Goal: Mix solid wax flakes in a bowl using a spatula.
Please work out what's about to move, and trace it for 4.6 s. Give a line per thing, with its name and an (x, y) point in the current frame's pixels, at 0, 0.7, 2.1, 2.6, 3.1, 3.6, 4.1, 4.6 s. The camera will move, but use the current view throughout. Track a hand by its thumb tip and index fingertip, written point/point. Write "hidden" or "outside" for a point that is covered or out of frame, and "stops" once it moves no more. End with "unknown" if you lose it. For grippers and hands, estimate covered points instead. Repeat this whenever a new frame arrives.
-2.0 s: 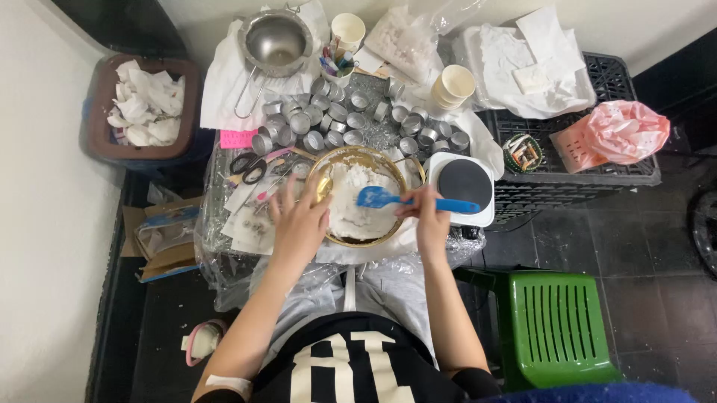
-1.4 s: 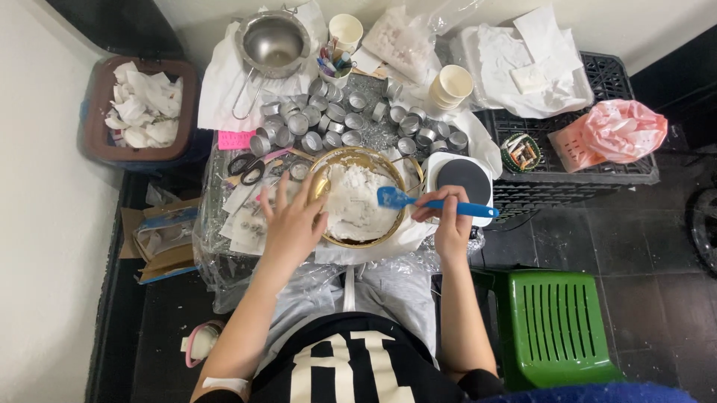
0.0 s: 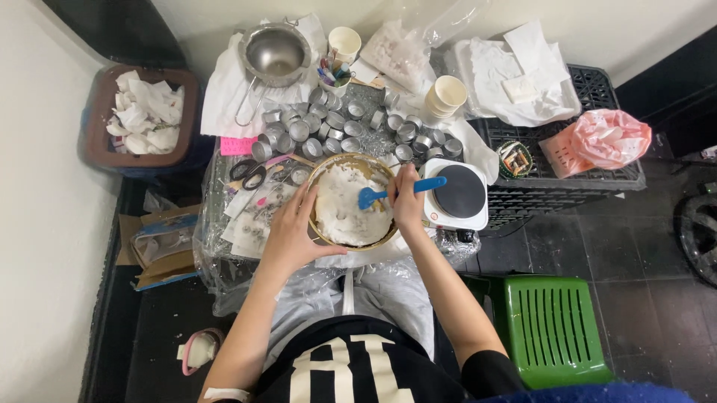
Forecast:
blue spatula: (403, 189) (407, 197) (383, 219) (427, 194) (407, 186) (367, 176) (377, 181) (359, 172)
left hand: (346, 256)/(313, 185) (344, 255)/(315, 208) (347, 254)/(311, 197) (347, 254)/(309, 194) (347, 256)/(318, 204) (346, 253)/(303, 183) stops
right hand: (413, 165)/(403, 187) (412, 173)/(403, 195) (398, 198)/(390, 213) (445, 179)/(434, 188) (412, 168)/(405, 182) (363, 161)/(361, 176) (377, 164)/(377, 180) (353, 158)/(353, 180)

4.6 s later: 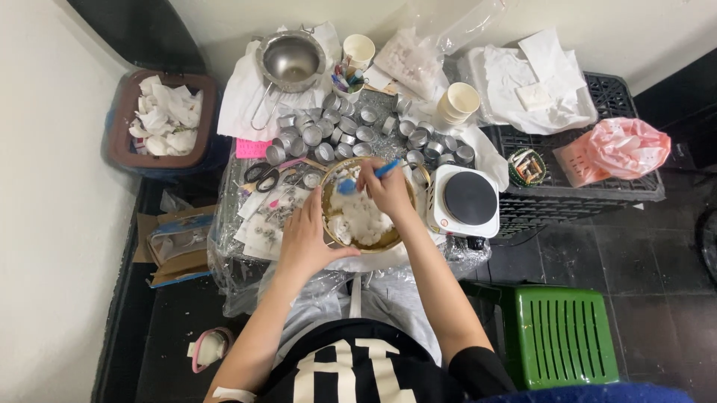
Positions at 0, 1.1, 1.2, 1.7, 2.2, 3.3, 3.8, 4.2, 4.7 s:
blue spatula: (370, 176) (403, 200) (392, 196) (426, 184) (410, 184) (400, 180) stops
gold two-handled bowl of wax flakes: (367, 205) (365, 204) (365, 205) (366, 204) (366, 205) (356, 194) stops
left hand: (359, 257)/(315, 187) (359, 256)/(324, 192) (358, 256)/(324, 190) (360, 256)/(322, 197) (360, 257)/(322, 197) (413, 223)/(416, 207) (421, 208)/(417, 202) (420, 208)/(418, 207) (405, 199)/(399, 197)
right hand: (364, 161)/(364, 184) (402, 185)/(398, 206) (392, 186)/(390, 202) (422, 170)/(419, 190) (416, 166)/(413, 174) (448, 217)/(508, 198) (435, 219)/(505, 203) (437, 223)/(504, 205) (480, 226)/(522, 220)

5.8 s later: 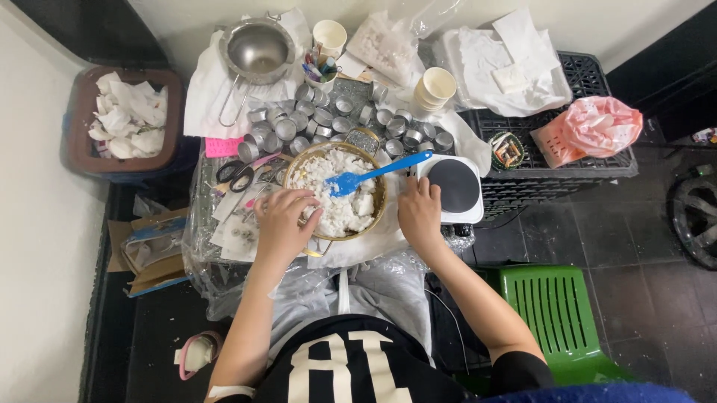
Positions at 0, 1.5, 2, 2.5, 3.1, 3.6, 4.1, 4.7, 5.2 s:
blue spatula: (379, 172) (379, 172) (379, 172) (376, 179) (374, 183) (392, 161) (363, 150) (341, 141) (323, 157)
left hand: (320, 213)/(316, 207) (336, 216)/(330, 209) (319, 203)/(313, 195) (330, 172)/(323, 141) (326, 170)/(323, 157) (320, 195)/(313, 190) (343, 224)/(297, 162) (345, 237)/(297, 161) (346, 234)/(292, 160)
right hand: (406, 204)/(408, 205) (406, 204)/(409, 205) (384, 193)/(373, 190) (395, 176)/(401, 165) (384, 178)/(381, 172) (389, 156)/(394, 158) (354, 151)/(363, 145) (336, 140)/(340, 135) (311, 164)/(313, 159)

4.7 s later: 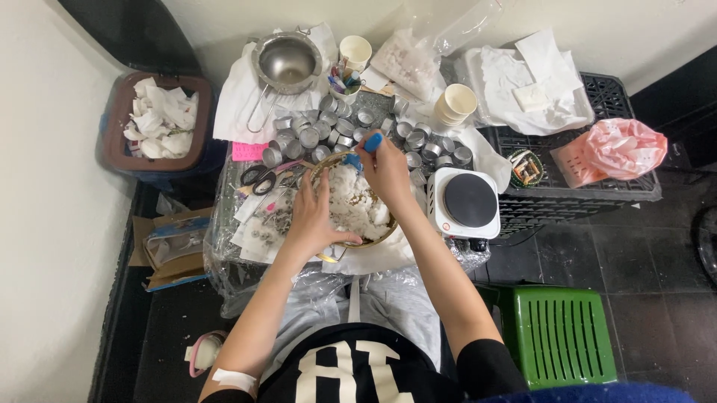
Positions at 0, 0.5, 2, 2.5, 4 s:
blue spatula: (363, 151) (345, 166) (394, 182) (381, 187) (403, 194)
left hand: (362, 244)/(320, 168) (363, 241)/(316, 167) (366, 244)/(307, 172) (367, 243)/(309, 172) (360, 213)/(315, 176)
right hand: (360, 149)/(364, 145) (334, 171)/(336, 167) (392, 189)/(394, 180) (383, 195)/(381, 187) (407, 184)/(407, 186)

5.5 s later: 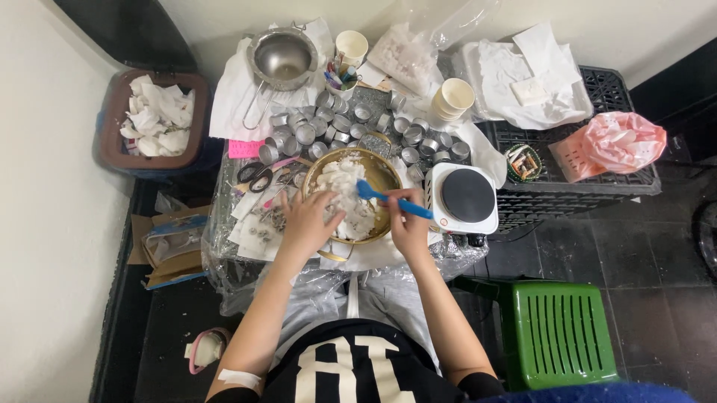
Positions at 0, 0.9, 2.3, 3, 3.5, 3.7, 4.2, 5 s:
blue spatula: (393, 200) (391, 199) (413, 200) (428, 197) (401, 185) (418, 191) (401, 201) (404, 207)
left hand: (344, 212)/(332, 195) (317, 211)/(322, 201) (326, 205)/(316, 182) (325, 200)/(318, 182) (363, 208)/(340, 185) (353, 207)/(342, 192) (341, 212)/(338, 209) (326, 203)/(327, 188)
right hand: (391, 199)/(393, 198) (393, 194)/(392, 192) (411, 197)/(408, 195) (433, 187)/(432, 188) (404, 175)/(401, 176) (417, 184)/(416, 184) (400, 200)/(398, 199) (407, 207)/(405, 207)

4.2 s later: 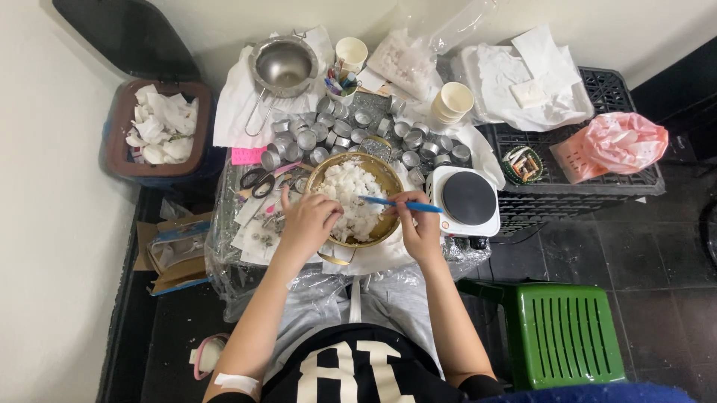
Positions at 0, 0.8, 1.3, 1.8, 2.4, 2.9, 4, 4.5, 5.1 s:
thin white candle wick: hidden hidden hidden hidden (335, 203) hidden (357, 201) (354, 196) (352, 205)
left hand: (342, 215)/(339, 212) (327, 206)/(328, 191) (259, 208)/(254, 208) (254, 199)/(249, 197) (317, 205)/(312, 195) (325, 193)/(353, 192) (354, 202)/(355, 190) (346, 202)/(348, 194) (344, 203)/(350, 201)
right hand: (400, 203)/(398, 202) (408, 210)/(406, 209) (414, 205)/(411, 204) (414, 207)/(411, 205) (418, 206)/(417, 201) (379, 225)/(380, 211) (364, 202)/(359, 199) (362, 203)/(362, 199) (359, 212)/(356, 203)

